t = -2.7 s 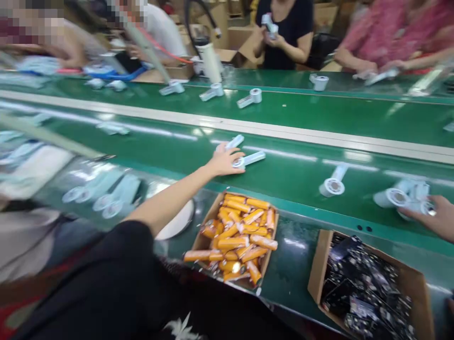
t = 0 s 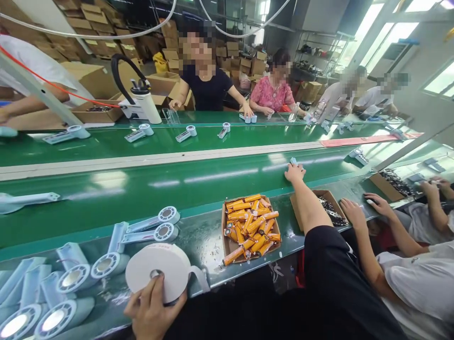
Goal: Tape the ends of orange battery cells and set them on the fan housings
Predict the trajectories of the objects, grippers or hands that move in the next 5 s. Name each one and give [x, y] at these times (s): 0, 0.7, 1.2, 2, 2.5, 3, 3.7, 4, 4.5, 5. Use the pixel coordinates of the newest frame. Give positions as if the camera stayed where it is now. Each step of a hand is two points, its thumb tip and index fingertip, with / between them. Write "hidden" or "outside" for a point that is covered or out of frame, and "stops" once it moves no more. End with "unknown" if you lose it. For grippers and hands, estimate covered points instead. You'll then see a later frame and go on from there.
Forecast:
white tape roll: [157, 272] [158, 273] [151, 271] [167, 266] [186, 258] [195, 258] [196, 264] [194, 259] [206, 288] [167, 284]
light blue fan housing: [294, 164] [190, 221] [189, 223] [199, 219] stops
orange battery cell: hidden hidden hidden [231, 255] [240, 232] [244, 227] [236, 244] [235, 248] [262, 221] [249, 246]
left hand: [179, 284]/[163, 275] [182, 289]/[158, 282] [176, 290]/[148, 281] [197, 278]/[169, 265] [191, 291]/[187, 267] [202, 289]/[197, 265] [187, 295]/[201, 270] [188, 288]/[201, 263] [206, 316]/[207, 287] [209, 292]/[207, 278]
right hand: [283, 170]/[287, 164] [199, 222]/[187, 218] [200, 229]/[194, 221] [229, 278]/[228, 267] [235, 239]/[236, 229] [239, 224]/[241, 216] [231, 256]/[227, 249] [230, 256]/[234, 236] [260, 227]/[269, 213] [245, 255]/[256, 232]

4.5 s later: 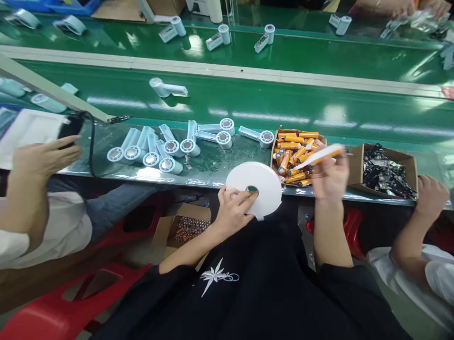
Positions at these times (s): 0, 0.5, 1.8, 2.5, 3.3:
white tape roll: [253, 189] [232, 169] stops
orange battery cell: [325, 156] [304, 171] [304, 178] [298, 183] [283, 189]
left hand: [250, 205]/[254, 189] [260, 189]/[257, 182] [287, 204]/[289, 203] [282, 194]/[281, 200] [275, 199]/[275, 205]
right hand: [322, 159]/[335, 151] [301, 174]/[314, 163] [305, 180]/[310, 172] [291, 190]/[306, 175] [278, 193]/[279, 180]

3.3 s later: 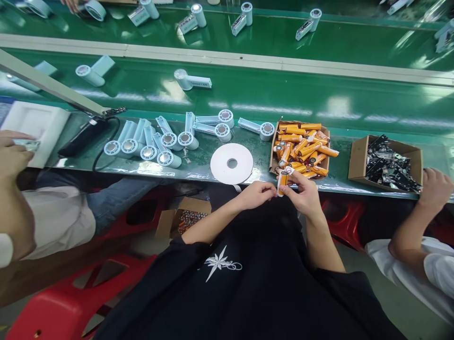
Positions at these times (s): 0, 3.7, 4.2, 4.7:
light blue fan housing: [258, 127] hidden [277, 119] [292, 112]
orange battery cell: [283, 182] hidden hidden [287, 215]
right hand: [278, 186]/[279, 173] [278, 192]/[276, 191] [279, 191]/[277, 190] [290, 223]/[282, 208]

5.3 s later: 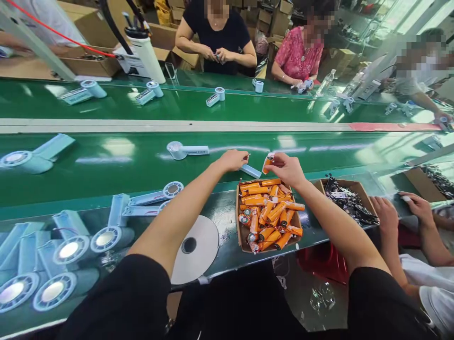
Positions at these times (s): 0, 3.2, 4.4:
white tape roll: [190, 246] hidden [212, 222]
light blue fan housing: [248, 168] [297, 159] [297, 159]
orange battery cell: [267, 163] [300, 166] [300, 166]
right hand: [264, 166]/[267, 159] [233, 293]/[245, 280] [276, 199]/[273, 187]

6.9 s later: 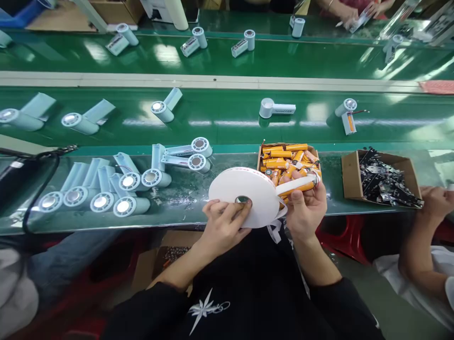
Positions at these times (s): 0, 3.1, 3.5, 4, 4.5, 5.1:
white tape roll: [243, 197] [226, 199] stops
light blue fan housing: [275, 109] [283, 128] [289, 127] [291, 126] [294, 122] [300, 128]
orange battery cell: [297, 186] [315, 120] [300, 119] [298, 123] [303, 126] [309, 130]
left hand: [249, 219]/[252, 204] [270, 130]/[277, 129] [285, 127]/[282, 126] [289, 117]/[289, 119] [292, 114]/[294, 116] [298, 115]/[300, 115]
right hand: [290, 191]/[302, 176] [308, 119]/[320, 106] [296, 122]/[301, 115] [295, 130]/[295, 125] [291, 133]/[291, 126] [308, 127]/[310, 127]

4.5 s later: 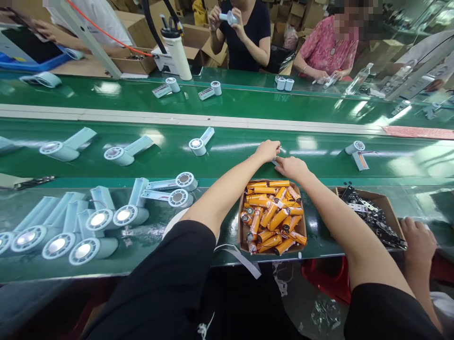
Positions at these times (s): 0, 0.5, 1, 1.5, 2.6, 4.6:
white tape roll: [174, 223] [174, 223] [174, 223] [191, 233] [190, 250] [194, 237]
light blue fan housing: [277, 159] [284, 163] [286, 159] [284, 156] [267, 174] [267, 174]
orange battery cell: [286, 162] [292, 165] [292, 165] [292, 164] [273, 179] [273, 179]
left hand: [276, 151]/[278, 152] [281, 152]/[283, 152] [286, 153]/[289, 149] [193, 270]/[194, 241] [193, 288]/[189, 260] [213, 259]/[201, 237]
right hand: [276, 168]/[276, 161] [290, 163]/[292, 163] [284, 168]/[286, 165] [281, 165]/[290, 164] [230, 300]/[233, 285] [249, 221]/[247, 225]

